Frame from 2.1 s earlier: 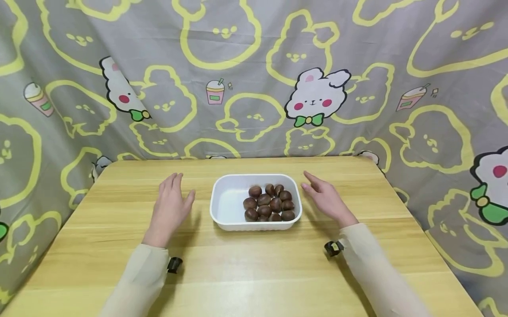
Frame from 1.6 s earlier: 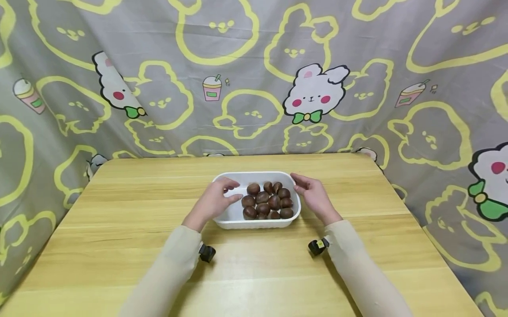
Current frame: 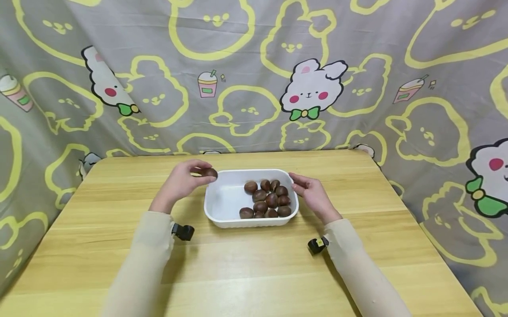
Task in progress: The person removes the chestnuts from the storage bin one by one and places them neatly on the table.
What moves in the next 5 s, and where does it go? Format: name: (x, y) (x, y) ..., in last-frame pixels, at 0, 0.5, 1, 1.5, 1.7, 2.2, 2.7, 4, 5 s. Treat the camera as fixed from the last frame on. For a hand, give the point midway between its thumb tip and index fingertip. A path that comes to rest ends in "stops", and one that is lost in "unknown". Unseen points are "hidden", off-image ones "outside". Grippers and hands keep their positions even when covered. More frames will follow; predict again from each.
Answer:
brown chestnut: (210, 173) (188, 184) (187, 192) stops
brown chestnut: (247, 213) (247, 213) (247, 213) (247, 213) (247, 213) (247, 213) (247, 213) (247, 212) (243, 199)
left hand: (213, 174) (189, 182) (187, 191) (190, 192) (190, 192) (194, 180) (232, 188) (248, 216) (245, 202)

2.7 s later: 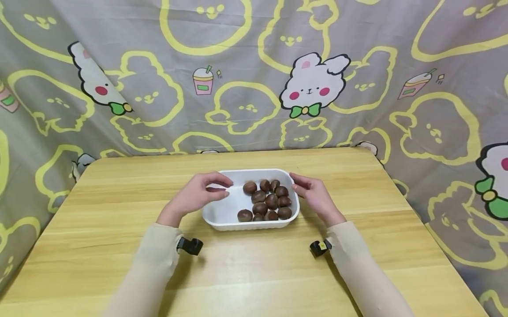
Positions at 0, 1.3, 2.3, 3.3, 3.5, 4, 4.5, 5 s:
brown chestnut: (245, 216) (246, 215) (241, 201) (193, 185) (183, 186) (165, 193) (163, 202) (164, 203)
left hand: (230, 190) (247, 218) (243, 204) (195, 187) (184, 187) (166, 193) (164, 202) (165, 203)

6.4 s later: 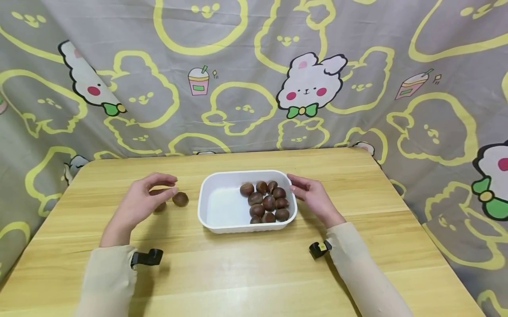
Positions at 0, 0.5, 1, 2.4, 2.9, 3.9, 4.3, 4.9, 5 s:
brown chestnut: (256, 221) (256, 221) (256, 221) (251, 218) (245, 210) (229, 197) (222, 194) (193, 190) (184, 190)
left hand: (176, 185) (222, 194) (251, 213) (252, 220) (246, 210) (231, 196) (224, 195) (193, 191) (184, 190)

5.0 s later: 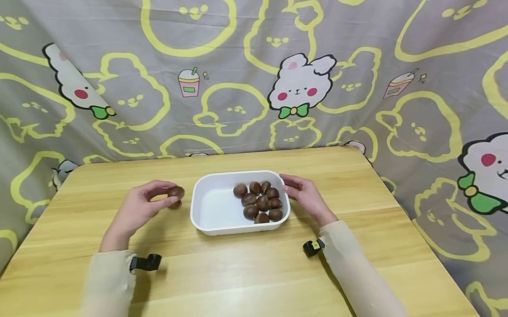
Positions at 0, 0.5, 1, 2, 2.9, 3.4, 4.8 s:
brown chestnut: (176, 193) (149, 200) (134, 207) (130, 218) stops
left hand: (176, 193) (148, 200) (132, 206) (127, 217) (138, 194) (181, 187) (254, 213)

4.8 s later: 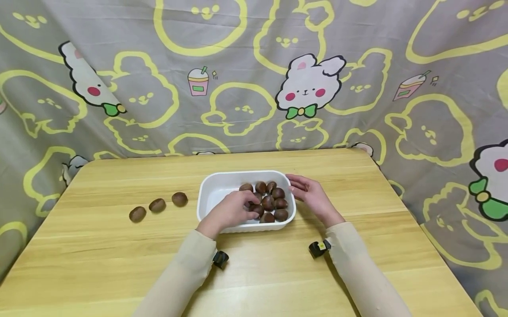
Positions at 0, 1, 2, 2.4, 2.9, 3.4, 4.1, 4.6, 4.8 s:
brown chestnut: (257, 210) (253, 214) (245, 204) (229, 198) (203, 199) (166, 201) (123, 215) (113, 226) (115, 226)
left hand: (259, 213) (256, 220) (250, 208) (235, 200) (207, 200) (169, 200) (121, 214) (113, 224) (114, 224)

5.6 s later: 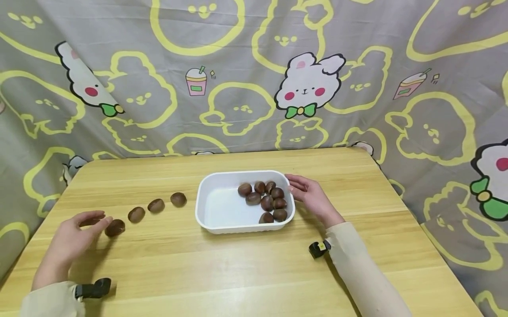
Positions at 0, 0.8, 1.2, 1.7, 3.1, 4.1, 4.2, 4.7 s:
brown chestnut: (267, 218) (267, 218) (267, 218) (267, 218) (263, 218) (247, 210) (241, 205) (197, 198)
left hand: (105, 216) (186, 188) (239, 199) (264, 214) (268, 222) (252, 207) (246, 202) (198, 193)

